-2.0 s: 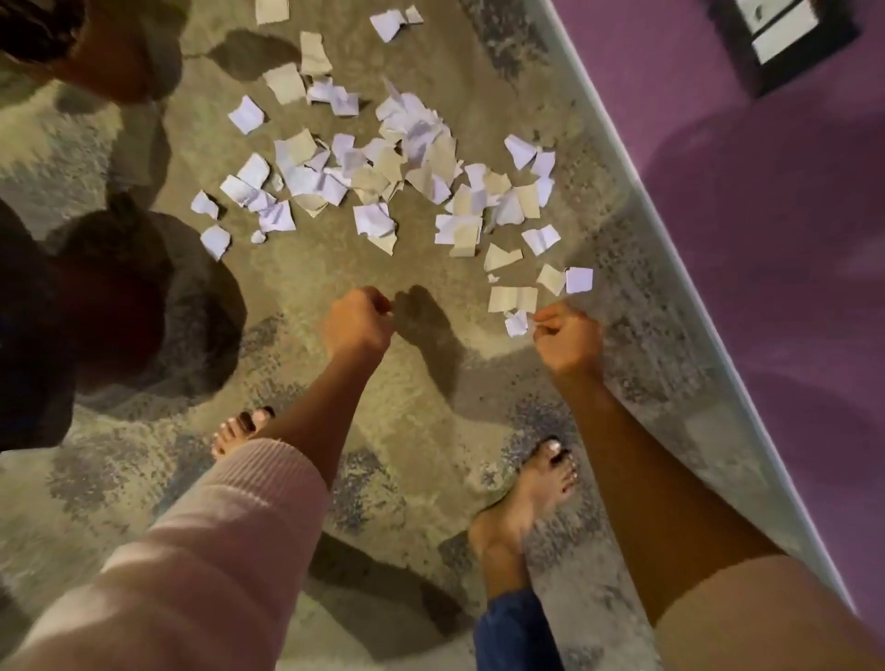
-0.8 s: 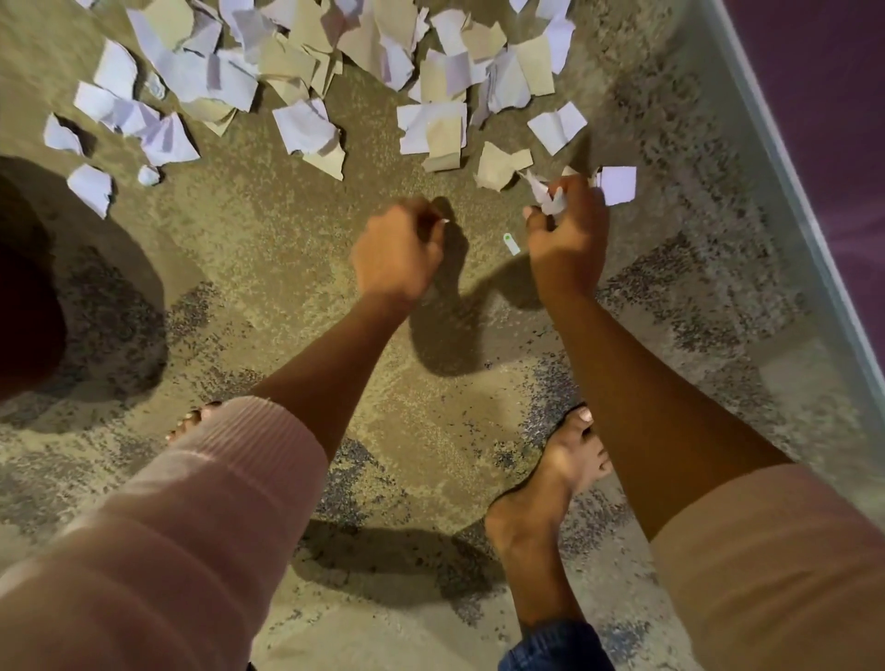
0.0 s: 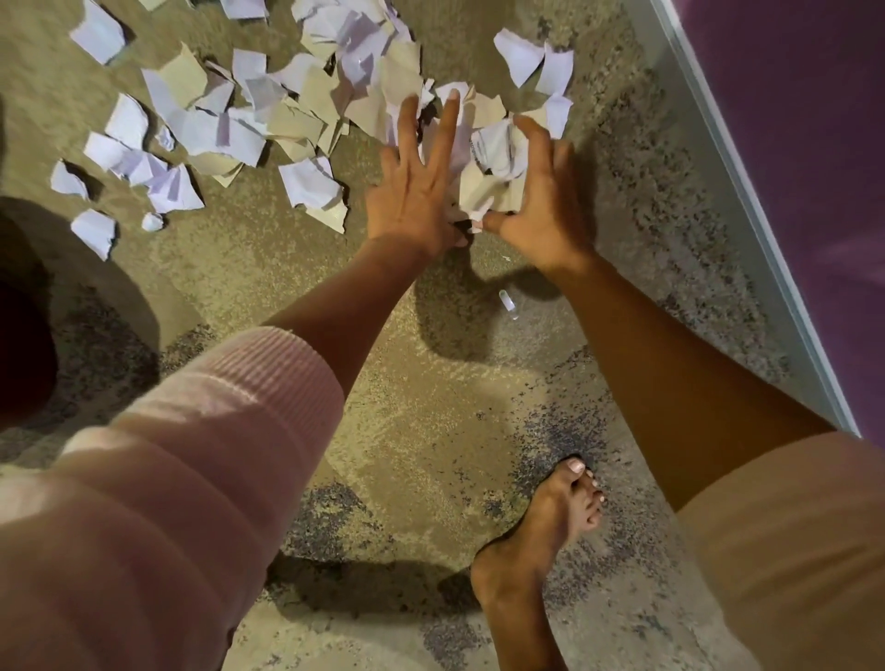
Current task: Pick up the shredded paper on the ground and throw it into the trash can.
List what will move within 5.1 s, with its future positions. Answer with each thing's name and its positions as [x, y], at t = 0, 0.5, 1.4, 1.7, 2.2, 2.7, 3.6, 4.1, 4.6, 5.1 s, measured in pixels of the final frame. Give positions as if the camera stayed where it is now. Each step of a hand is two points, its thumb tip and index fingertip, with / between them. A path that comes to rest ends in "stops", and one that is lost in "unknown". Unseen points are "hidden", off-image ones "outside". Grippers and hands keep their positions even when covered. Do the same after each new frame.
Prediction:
handful of torn paper scraps: [442, 159] [457, 165] [394, 238] [301, 252] outside outside outside hidden hidden hidden
handful of torn paper scraps: [494, 169] [498, 164] [473, 270] [405, 270] outside outside hidden hidden hidden hidden
handful of torn paper scraps: [235, 122] [235, 122] [235, 122] [235, 122] [235, 122] [235, 122] [235, 122] [235, 122] [216, 109] [264, 117]
left hand: [461, 237]/[443, 101] [452, 210]/[467, 95] [356, 261]/[389, 252] [254, 284]/[282, 267] outside outside outside outside [288, 148]/[190, 64] [335, 150]/[281, 66]
right hand: [479, 217]/[527, 119] [487, 209]/[501, 79] [500, 255]/[493, 251] [435, 254]/[421, 258] outside outside outside [28, 164]/[19, 112] [313, 107]/[367, 39] [311, 128]/[301, 8]

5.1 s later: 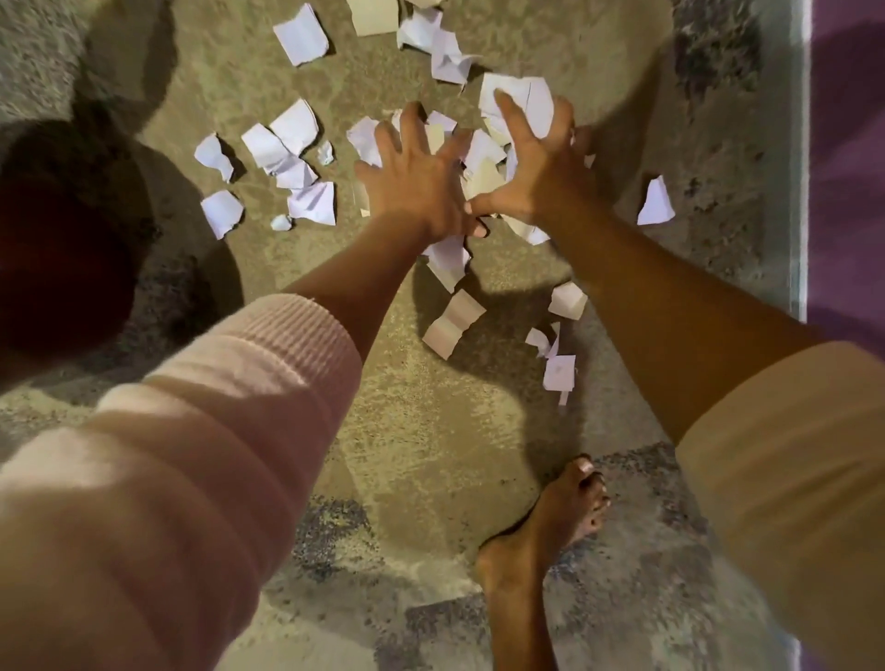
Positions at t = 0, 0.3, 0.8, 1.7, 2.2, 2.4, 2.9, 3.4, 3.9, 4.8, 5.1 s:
handful of torn paper scraps: [415, 159] [436, 178] [428, 222] [155, 183] outside outside outside outside hidden hidden hidden
handful of torn paper scraps: [509, 145] [506, 171] [535, 193] [440, 128] [3, 111] outside outside outside hidden hidden hidden
handful of torn paper scraps: hidden hidden hidden hidden hidden hidden hidden hidden hidden [436, 349] [464, 335]
handful of torn paper scraps: hidden hidden hidden hidden hidden hidden hidden hidden hidden [561, 415] [561, 379]
left hand: [480, 228]/[461, 136] [440, 208]/[453, 162] [416, 233]/[434, 210] [98, 189]/[92, 140] outside outside outside outside outside [369, 348]/[368, 305] [459, 361]/[445, 316]
right hand: [470, 206]/[504, 100] [488, 221]/[504, 159] [536, 232]/[523, 215] [382, 189]/[367, 154] outside outside outside outside outside [443, 364]/[462, 313] [544, 386]/[563, 354]

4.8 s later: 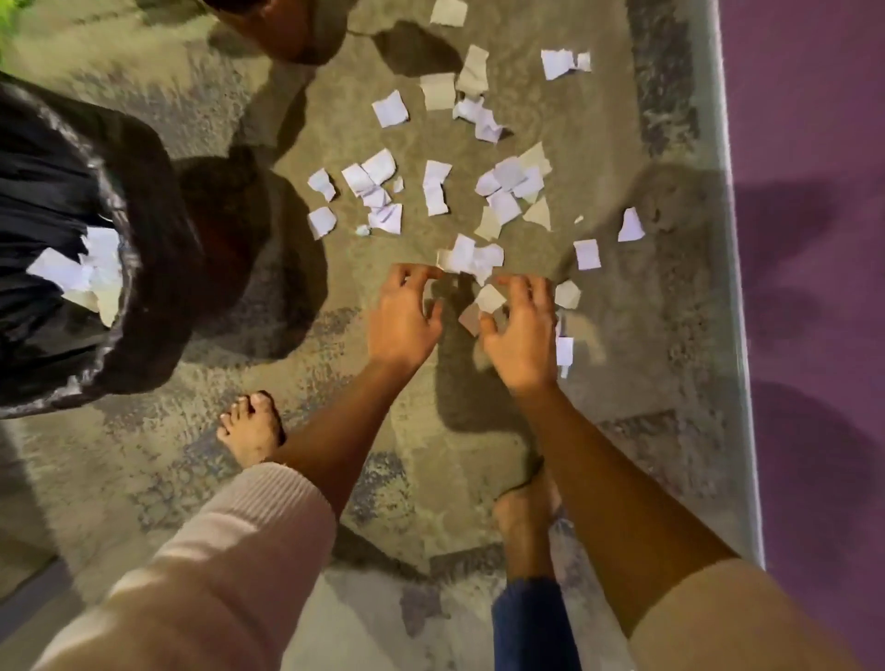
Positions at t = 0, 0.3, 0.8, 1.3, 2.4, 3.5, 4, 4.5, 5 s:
handful of torn paper scraps: [481, 307] [494, 310] [494, 302] [540, 330] [545, 229] [522, 197] [486, 238] [475, 240] [461, 260]
handful of torn paper scraps: [563, 350] [563, 337] [569, 350] [580, 341] [593, 256] [585, 221] [523, 224] [502, 234] [502, 277]
left hand: [438, 304]/[438, 277] [489, 331]/[480, 300] [485, 320]/[468, 288] [532, 342]/[525, 323] [534, 240]/[525, 220] [516, 205]/[503, 187] [490, 272]/[476, 230] [470, 267]/[472, 212] [453, 269]/[457, 253]
right hand: [485, 316]/[499, 284] [550, 350]/[564, 328] [562, 361]/[585, 343] [584, 343]/[581, 336] [581, 262]/[589, 259] [570, 224]/[577, 220] [514, 242]/[517, 237] [486, 273]/[489, 206] [510, 271]/[502, 260]

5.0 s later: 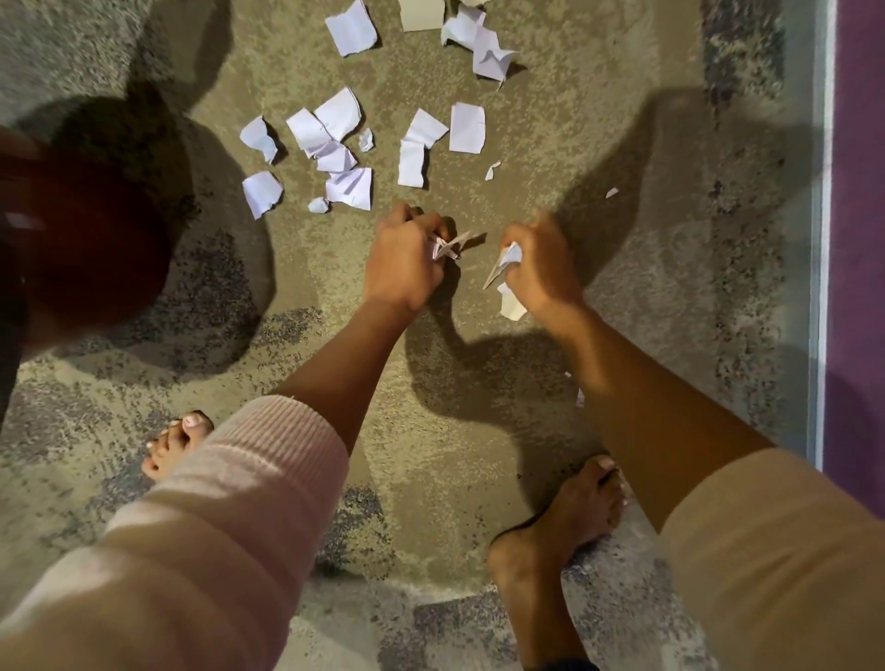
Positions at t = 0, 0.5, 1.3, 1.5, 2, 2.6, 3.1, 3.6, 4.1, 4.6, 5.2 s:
handful of torn paper scraps: [449, 246] [392, 239] outside outside outside hidden hidden hidden hidden hidden hidden
handful of torn paper scraps: [506, 270] [506, 256] outside outside outside hidden hidden hidden hidden hidden hidden
tiny white paper bits: hidden hidden hidden hidden hidden hidden hidden hidden [586, 391] [598, 371] [603, 368]
left hand: [439, 257]/[444, 236] [386, 253]/[386, 225] outside outside outside outside [133, 171]/[96, 53] [525, 343]/[526, 315] [573, 381]/[571, 354] [567, 365]/[570, 361] [572, 356]/[573, 347]
right hand: [517, 260]/[505, 246] [529, 248]/[510, 230] outside outside outside outside [241, 154]/[210, 90] [605, 342]/[606, 305] [592, 398]/[611, 364] [599, 375]/[607, 364] [621, 372]/[608, 364]

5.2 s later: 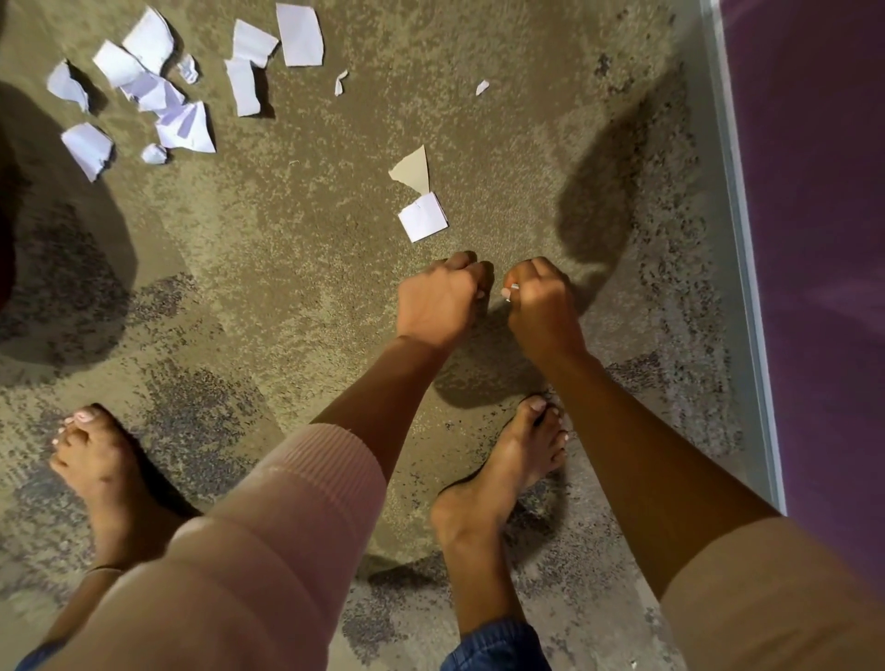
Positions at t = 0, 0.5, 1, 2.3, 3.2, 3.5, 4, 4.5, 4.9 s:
few white and beige paper scraps: [418, 196] [418, 196] [418, 196] [423, 174] [390, 186] [419, 186] [420, 203] [401, 238] [384, 248]
tiny white paper bits: [510, 291] [526, 262] [488, 216] [488, 133] [484, 199] [477, 205] [477, 267] stops
left hand: [473, 282]/[475, 273] [442, 262]/[441, 238] [453, 259]/[456, 246] [403, 171]/[424, 136] [362, 186]/[362, 175] [404, 195]/[416, 141] [407, 197]/[410, 190] [385, 232]/[387, 224] [363, 245]/[366, 235]
right hand: [530, 292]/[517, 286] [534, 262]/[519, 255] [486, 219]/[481, 211] [495, 125]/[493, 118] [492, 198]/[477, 189] [488, 203]/[484, 198] [498, 263]/[489, 264] [495, 266]/[487, 251] [491, 275]/[484, 265]

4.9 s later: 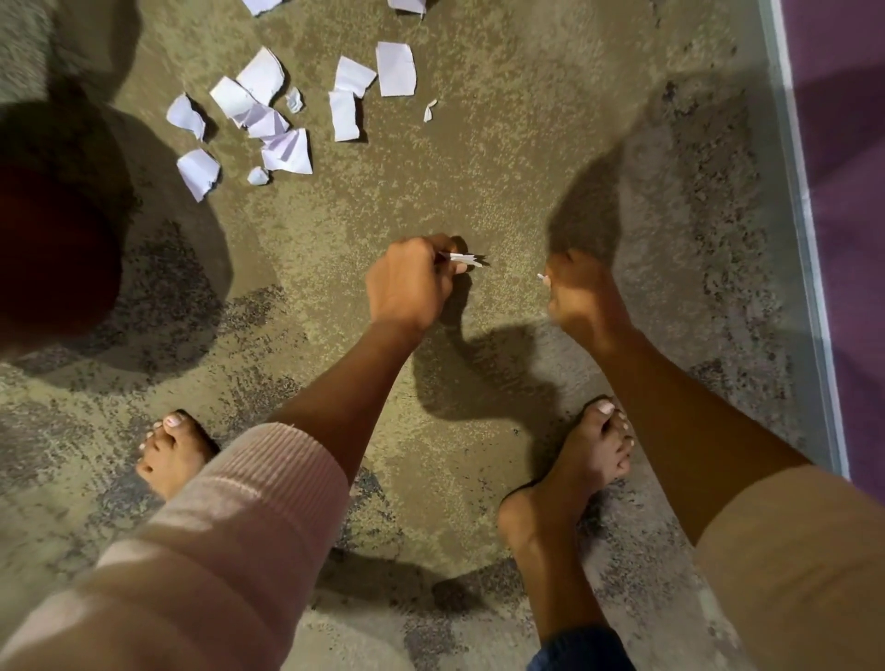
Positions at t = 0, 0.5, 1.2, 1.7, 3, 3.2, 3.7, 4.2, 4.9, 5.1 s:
few white and beige paper scraps: [466, 260] [278, 191] outside hidden hidden hidden hidden hidden hidden hidden
tiny white paper bits: [543, 278] [400, 206] outside hidden hidden hidden hidden hidden hidden hidden
small pile of torn paper scraps: [260, 113] [260, 113] [260, 113] [260, 113] [260, 113] [260, 113] [289, 55] [305, 66] [322, 23] [316, 13]
left hand: [449, 257]/[450, 248] [286, 185]/[278, 187] outside outside [308, 161]/[180, 117] [292, 175]/[159, 141] [314, 97]/outside [305, 97]/[225, 11] [308, 54]/outside [315, 60]/outside
right hand: [563, 284]/[554, 275] [413, 215]/[394, 218] outside outside [418, 125]/[436, 95] [427, 104]/[432, 83] outside outside outside outside

